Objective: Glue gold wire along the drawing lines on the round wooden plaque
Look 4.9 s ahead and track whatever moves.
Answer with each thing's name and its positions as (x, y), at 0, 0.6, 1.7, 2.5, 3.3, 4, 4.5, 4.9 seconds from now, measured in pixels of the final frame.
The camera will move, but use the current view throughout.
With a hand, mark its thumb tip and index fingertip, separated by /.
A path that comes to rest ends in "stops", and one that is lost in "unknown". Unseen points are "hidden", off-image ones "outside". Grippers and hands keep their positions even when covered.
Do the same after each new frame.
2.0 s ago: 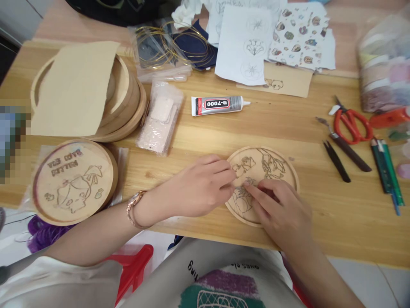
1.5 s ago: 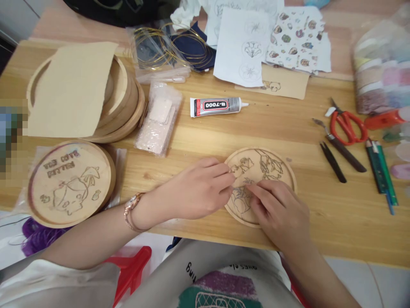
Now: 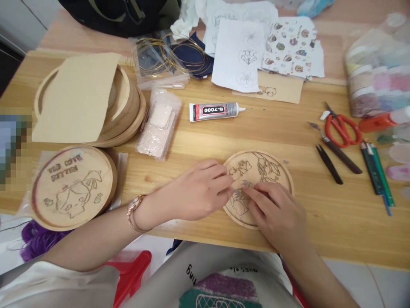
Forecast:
left hand: (230, 195)/(223, 195) (229, 196)/(223, 194) (229, 195)/(221, 194) (241, 175)/(252, 154) (239, 188)/(251, 159) stops

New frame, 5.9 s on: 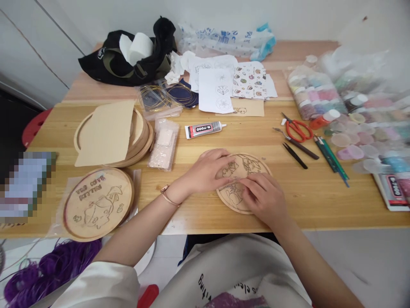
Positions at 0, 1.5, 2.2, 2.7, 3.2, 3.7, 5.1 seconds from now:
black tweezers: (295, 156) (289, 174) (231, 163) (225, 172) stops
thin gold wire strand: hidden hidden (269, 187) (257, 200) (255, 202) stops
left hand: (235, 181)/(238, 160) (279, 182)/(279, 167) (242, 179)/(238, 176) (238, 183)/(238, 178) (235, 183)/(236, 180) stops
right hand: (245, 185)/(239, 183) (335, 179)/(318, 182) (285, 200)/(278, 192) (267, 213)/(260, 207) (263, 214)/(256, 209) stops

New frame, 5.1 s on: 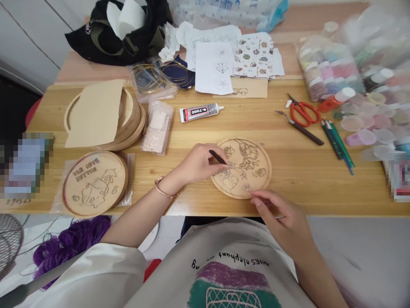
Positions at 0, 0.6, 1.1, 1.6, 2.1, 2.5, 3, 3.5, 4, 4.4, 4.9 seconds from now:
thin gold wire strand: (248, 189) (247, 188) (247, 188) (254, 179) (248, 171) (245, 169) (240, 175) (233, 180) (239, 175) stops
right hand: (256, 199)/(249, 196) (256, 199)/(249, 195) (255, 199)/(249, 195) (266, 190)/(260, 186) (259, 180)/(256, 176) (251, 176)/(250, 172) (250, 180)/(245, 179) (242, 188)/(235, 186) (249, 181)/(242, 179) stops

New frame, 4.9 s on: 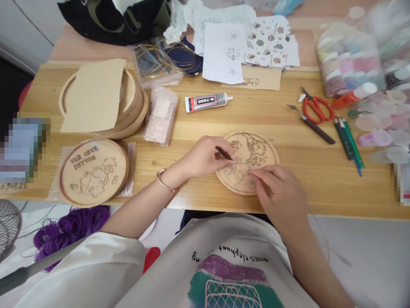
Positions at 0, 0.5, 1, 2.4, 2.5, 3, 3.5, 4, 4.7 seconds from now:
black tweezers: (224, 153) (224, 151) (218, 138) (217, 135) (217, 135) (216, 135) (217, 135) (228, 147) (258, 168)
thin gold wire strand: (245, 169) (245, 170) (245, 170) (235, 163) (236, 163) (235, 162) (234, 162) hidden hidden
left hand: (236, 164)/(234, 163) (237, 164)/(236, 159) (241, 151)/(234, 145) (234, 146)/(232, 142) (235, 146)/(232, 142) (235, 146)/(232, 142) (235, 147)/(232, 143) (232, 149)/(243, 133) (245, 166)/(258, 149)
right hand: (258, 176)/(249, 173) (258, 176)/(251, 173) (256, 177)/(249, 174) (241, 162)/(238, 165) (241, 161)/(238, 166) (239, 163)/(237, 167) (239, 162)/(236, 166) (240, 157)/(234, 145) (251, 166)/(243, 164)

